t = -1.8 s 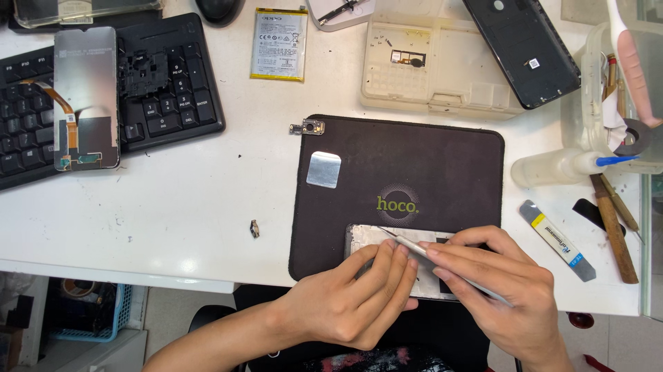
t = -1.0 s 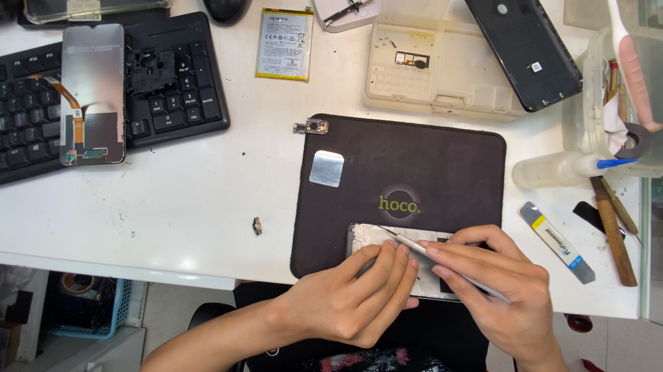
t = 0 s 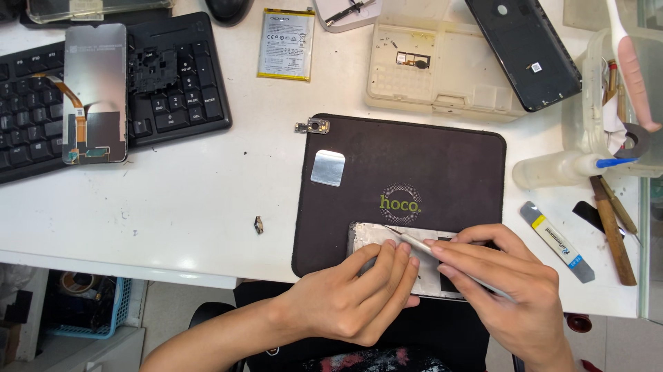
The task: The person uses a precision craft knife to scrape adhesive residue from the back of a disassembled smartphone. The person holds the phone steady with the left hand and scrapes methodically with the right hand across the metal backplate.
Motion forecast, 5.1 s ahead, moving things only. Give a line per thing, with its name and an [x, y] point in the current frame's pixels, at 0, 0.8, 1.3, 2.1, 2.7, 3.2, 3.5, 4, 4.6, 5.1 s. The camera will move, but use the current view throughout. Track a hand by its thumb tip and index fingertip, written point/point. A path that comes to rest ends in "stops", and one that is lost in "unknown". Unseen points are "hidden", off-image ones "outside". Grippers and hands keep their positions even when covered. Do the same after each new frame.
silver precision craft knife: [450, 263] [424, 256] [428, 257] [479, 295] [504, 273] [514, 271] [496, 273] [468, 260] [453, 273] [480, 279]
left hand: [417, 295]/[408, 257] [418, 295]/[409, 258] [418, 296]/[409, 259] [409, 289]/[404, 278] [390, 315]/[396, 236] [390, 306]/[362, 232] [407, 303]/[378, 252] [408, 294]/[386, 250] [403, 294]/[387, 252] [402, 297]/[388, 257]
right hand: [436, 270]/[430, 240] [419, 266]/[411, 233] [423, 268]/[415, 236] [466, 308]/[459, 280] [497, 276]/[498, 252] [506, 273]/[505, 251] [486, 272]/[485, 253] [457, 266]/[456, 242] [447, 275]/[443, 248] [461, 274]/[456, 249]

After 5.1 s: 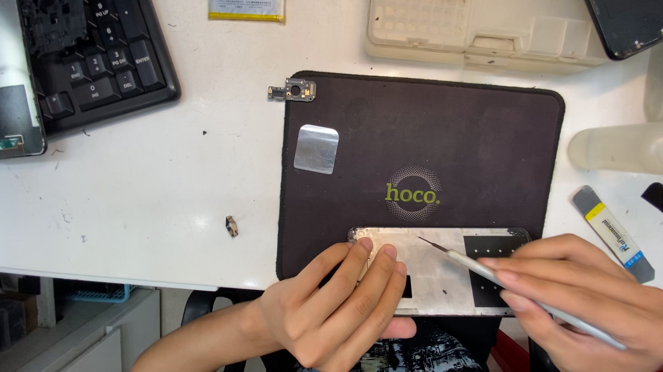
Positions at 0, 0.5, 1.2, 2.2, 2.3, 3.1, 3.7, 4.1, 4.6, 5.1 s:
silver precision craft knife: [519, 292] [488, 281] [491, 283] [505, 276] [500, 274] [505, 275] [516, 305] [540, 294] [522, 276] [525, 277]
left hand: [415, 322]/[398, 266] [423, 323]/[397, 265] [420, 325]/[396, 269] [420, 326]/[394, 267] [420, 325]/[394, 266] [421, 325]/[395, 266] [421, 338]/[395, 272] [392, 300]/[356, 304] [421, 314]/[411, 270] [423, 315]/[412, 270]
right hand: [493, 279]/[489, 252] [478, 276]/[478, 249] [479, 278]/[476, 251] [485, 275]/[482, 242] [486, 273]/[483, 242] [492, 274]/[492, 248] [501, 307]/[501, 278] [521, 297]/[523, 273] [507, 268]/[509, 246] [510, 268]/[512, 247]

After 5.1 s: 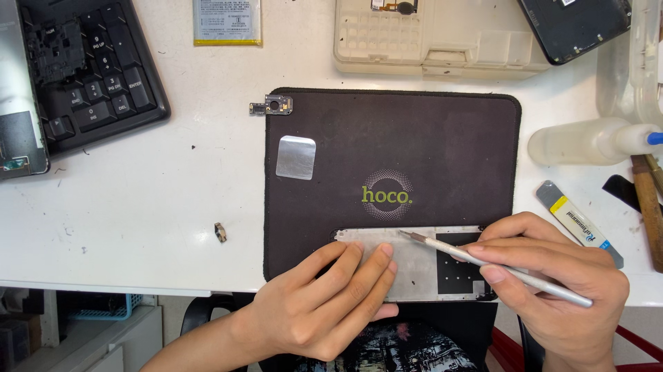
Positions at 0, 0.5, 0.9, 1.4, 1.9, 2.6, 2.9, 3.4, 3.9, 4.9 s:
silver precision craft knife: [494, 268] [489, 269] [491, 279] [474, 279] [474, 278] [461, 280] [470, 279] [455, 281] [426, 272] [441, 272]
right hand: [481, 261]/[482, 240] [475, 260]/[475, 237] [470, 262]/[473, 239] [459, 263]/[464, 240] [459, 266]/[460, 245] [443, 267]/[448, 246] [449, 267]/[451, 243] [434, 268]/[439, 245] [418, 273]/[419, 248] [431, 271]/[430, 250]

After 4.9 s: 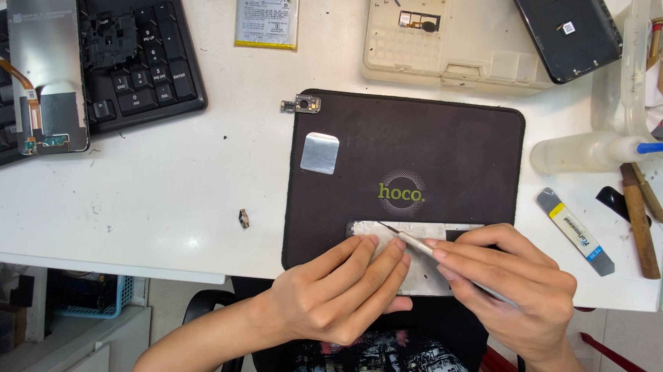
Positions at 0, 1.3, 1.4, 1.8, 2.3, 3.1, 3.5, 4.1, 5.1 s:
silver precision craft knife: [449, 265] [424, 259] [428, 257] [443, 260] [431, 258] [427, 265] [431, 252] [481, 237] [529, 290]
smartphone frame with metal backplate: [426, 259] [427, 258] [425, 258] [427, 259] [427, 258] [424, 258] [424, 259] [412, 255] [408, 313]
left hand: [414, 303]/[403, 258] [414, 299]/[403, 257] [414, 300]/[403, 258] [412, 298]/[402, 256] [412, 299]/[403, 257] [409, 301]/[401, 258] [408, 303]/[401, 258] [390, 296]/[401, 262] [393, 300]/[424, 277]
right hand: [439, 264]/[440, 243] [424, 270]/[421, 242] [425, 270]/[419, 237] [437, 270]/[429, 235] [431, 269]/[423, 238] [417, 271]/[413, 244] [424, 266]/[410, 233] [464, 257]/[457, 221] [501, 274]/[497, 253]

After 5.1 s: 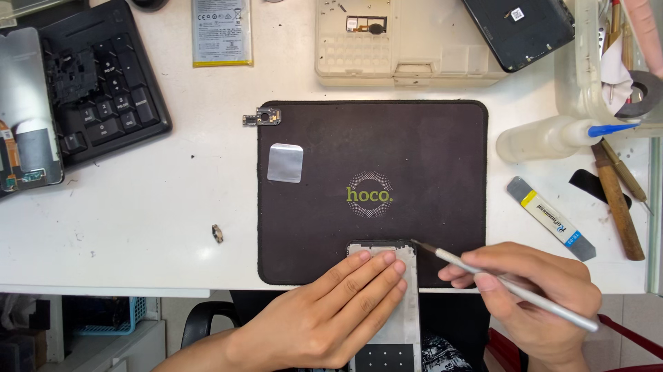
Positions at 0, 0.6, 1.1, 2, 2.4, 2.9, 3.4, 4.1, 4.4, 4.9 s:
silver precision craft knife: [504, 284] [489, 288] [486, 286] [487, 288] [487, 287] [485, 287] [478, 289] [487, 289] [484, 289] [480, 286]
right hand: [477, 269]/[471, 248] [455, 273]/[449, 257] [451, 270]/[444, 256] [450, 270]/[443, 256] [451, 269]/[445, 255] [446, 267]/[443, 254] [440, 271]/[439, 257] [445, 268]/[444, 255] [446, 266]/[442, 253] [441, 269]/[439, 254]

